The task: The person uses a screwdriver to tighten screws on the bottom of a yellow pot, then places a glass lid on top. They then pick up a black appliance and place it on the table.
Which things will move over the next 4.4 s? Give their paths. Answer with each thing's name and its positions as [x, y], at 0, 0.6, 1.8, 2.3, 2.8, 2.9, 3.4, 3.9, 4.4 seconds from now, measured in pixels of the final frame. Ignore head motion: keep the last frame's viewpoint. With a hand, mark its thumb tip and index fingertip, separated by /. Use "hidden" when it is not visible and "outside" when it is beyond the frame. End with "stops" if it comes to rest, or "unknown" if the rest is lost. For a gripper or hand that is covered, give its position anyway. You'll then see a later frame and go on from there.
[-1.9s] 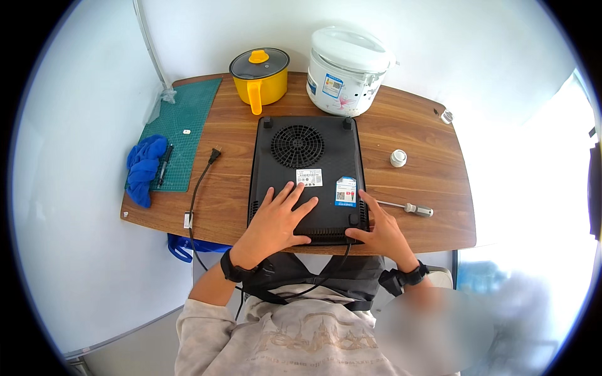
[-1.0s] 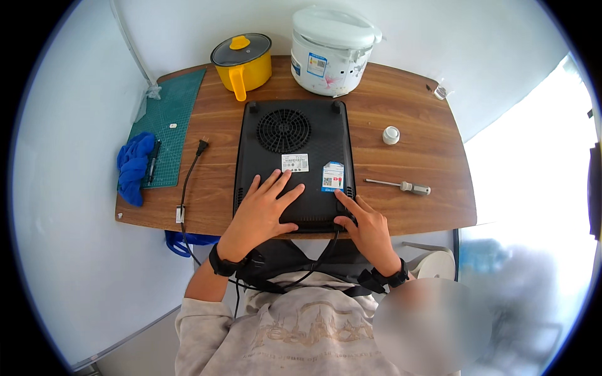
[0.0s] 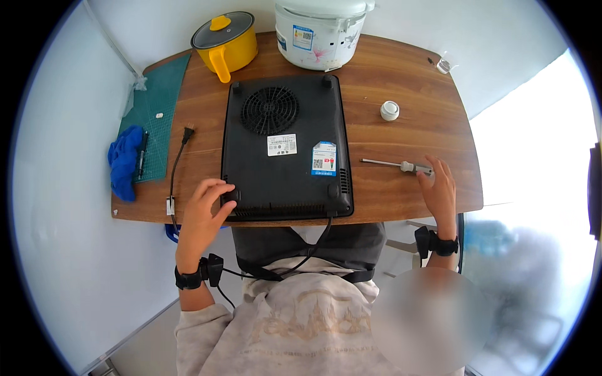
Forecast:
grey-handled screwdriver: [405, 166] [409, 167] [391, 199] [386, 203] [370, 210] [370, 207] [370, 201] [376, 211] [382, 205]
right hand: [423, 173]/[429, 156] [423, 179]/[429, 168] [392, 210]/[410, 191] [386, 218]/[405, 199] [361, 225]/[383, 208] [359, 217]/[381, 203] [355, 204]/[367, 188] [382, 215]/[378, 198] [385, 205]/[389, 190]

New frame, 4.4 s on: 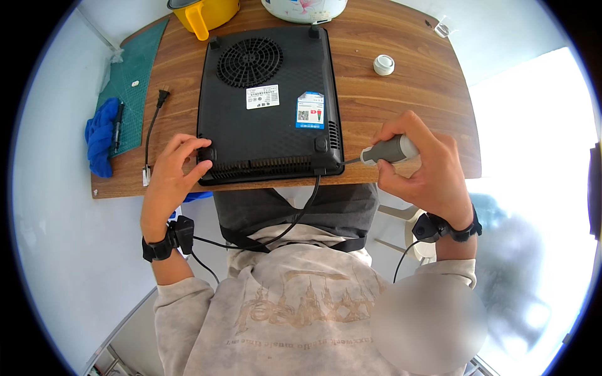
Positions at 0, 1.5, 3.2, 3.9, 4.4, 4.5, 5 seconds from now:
grey-handled screwdriver: [380, 152] [367, 157] [371, 134] [354, 120] [351, 117] [356, 117] [361, 118]
left hand: [208, 164]/[207, 144] [198, 179]/[199, 147] [201, 132]/[197, 121] [207, 106]/[205, 97] [213, 116]/[205, 99] [217, 120]/[208, 101] [204, 107]/[203, 100]
right hand: [381, 162]/[386, 142] [369, 169]/[370, 141] [348, 128]/[350, 113] [326, 121]/[344, 100] [325, 119]/[339, 96] [330, 119]/[341, 92] [333, 118]/[345, 99]

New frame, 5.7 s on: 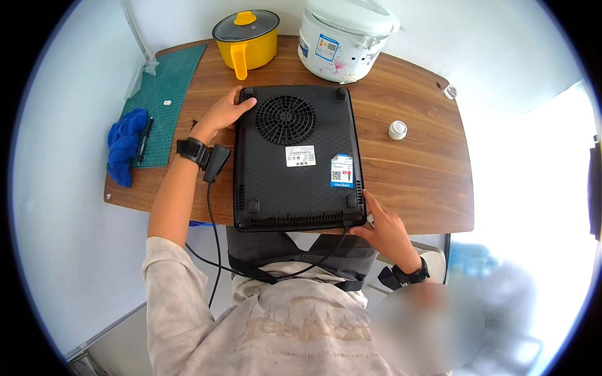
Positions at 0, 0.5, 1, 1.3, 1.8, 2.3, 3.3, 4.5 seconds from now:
black induction cooker: [298, 156] [297, 157] [297, 163] [296, 161] [296, 162] [292, 167] [296, 166] [297, 173]
grey-handled screwdriver: [371, 219] [373, 208] [390, 193] [399, 173] [406, 167] [403, 205] [396, 176] [384, 212]
left hand: [256, 99]/[242, 92] [246, 108]/[236, 97] [231, 132]/[216, 123] [211, 151]/[209, 139] [204, 175]/[205, 157] [196, 180]/[192, 162] [203, 189]/[207, 180] [208, 198]/[215, 191]
right hand: [351, 233]/[366, 190] [360, 219]/[369, 185] [378, 201]/[381, 181] [385, 178]/[392, 164] [392, 163]/[402, 158] [392, 202]/[398, 193] [391, 175]/[394, 166] [367, 209]/[374, 191]

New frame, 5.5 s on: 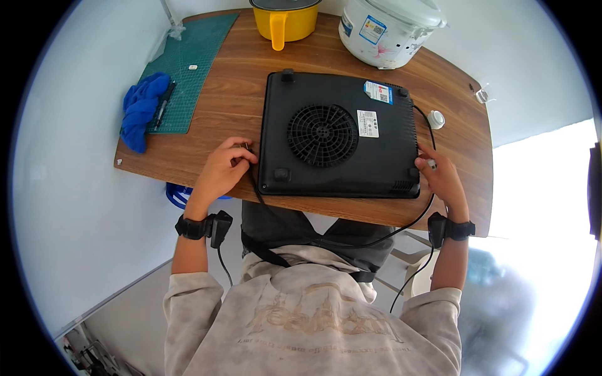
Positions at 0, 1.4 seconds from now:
grey-handled screwdriver: [432, 164] [421, 188]
left hand: [245, 162]/[252, 161] [249, 174]/[250, 152]
right hand: [416, 160]/[419, 147] [417, 193]/[439, 163]

